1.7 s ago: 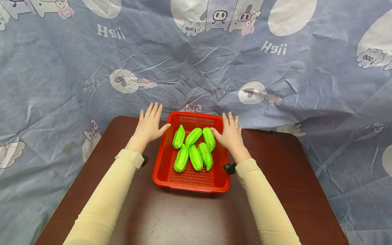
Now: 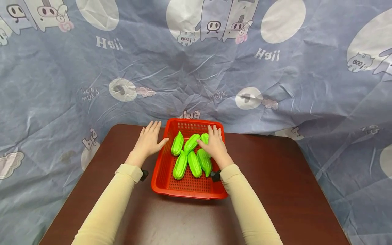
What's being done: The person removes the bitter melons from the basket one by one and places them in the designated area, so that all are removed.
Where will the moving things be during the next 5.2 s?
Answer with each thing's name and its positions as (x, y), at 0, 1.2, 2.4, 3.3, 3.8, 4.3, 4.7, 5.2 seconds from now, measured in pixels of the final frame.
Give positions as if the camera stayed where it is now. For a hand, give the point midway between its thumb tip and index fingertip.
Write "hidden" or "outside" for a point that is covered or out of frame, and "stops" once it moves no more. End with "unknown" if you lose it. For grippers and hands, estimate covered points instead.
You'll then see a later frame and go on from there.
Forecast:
left hand: (169, 131) (167, 140) (166, 150) (166, 151) stops
right hand: (208, 133) (208, 138) (210, 139) (211, 140) (211, 143) (211, 144) (211, 144) (211, 140)

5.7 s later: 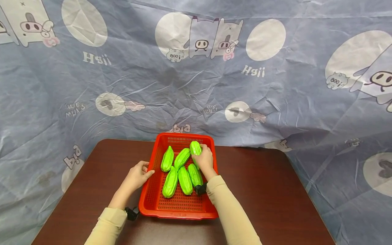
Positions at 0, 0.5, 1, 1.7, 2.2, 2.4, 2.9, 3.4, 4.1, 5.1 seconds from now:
green bitter melon: (196, 152) (196, 152) (199, 149) (211, 146) (220, 149) (223, 151) (226, 159) (227, 166) (227, 172) (226, 172)
right hand: (201, 151) (201, 148) (205, 145) (217, 142) (227, 145) (230, 146) (234, 154) (234, 162) (234, 168) (235, 168)

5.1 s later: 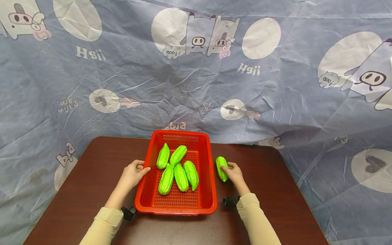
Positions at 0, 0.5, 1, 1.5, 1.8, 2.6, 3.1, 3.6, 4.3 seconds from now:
right hand: (230, 165) (233, 159) (233, 150) (225, 143) (218, 140) (201, 144) (196, 149) (195, 155) (194, 161)

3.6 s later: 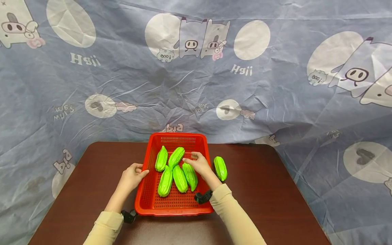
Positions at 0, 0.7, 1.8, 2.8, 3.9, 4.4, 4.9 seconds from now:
green bitter melon: (190, 176) (190, 176) (190, 176) (190, 173) (189, 160) (193, 156) (200, 153)
right hand: (192, 156) (192, 162) (193, 170) (193, 167) (193, 154) (197, 150) (204, 147)

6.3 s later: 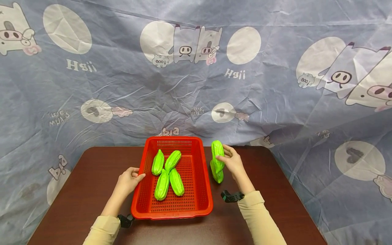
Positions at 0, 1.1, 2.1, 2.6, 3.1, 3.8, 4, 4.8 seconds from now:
green bitter melon: (218, 157) (228, 166) (229, 171) (228, 173) stops
right hand: (224, 150) (235, 161) (235, 165) (234, 168) (234, 168) (234, 167) (235, 165) (229, 148)

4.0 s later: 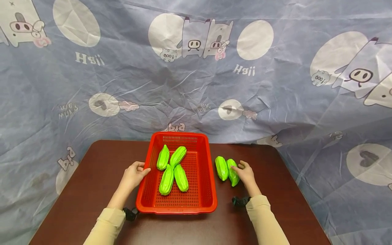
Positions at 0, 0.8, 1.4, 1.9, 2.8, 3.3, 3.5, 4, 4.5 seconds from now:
right hand: (241, 164) (235, 147) (220, 142) (203, 144) (189, 153) (185, 159) (183, 162) (182, 169) (183, 174)

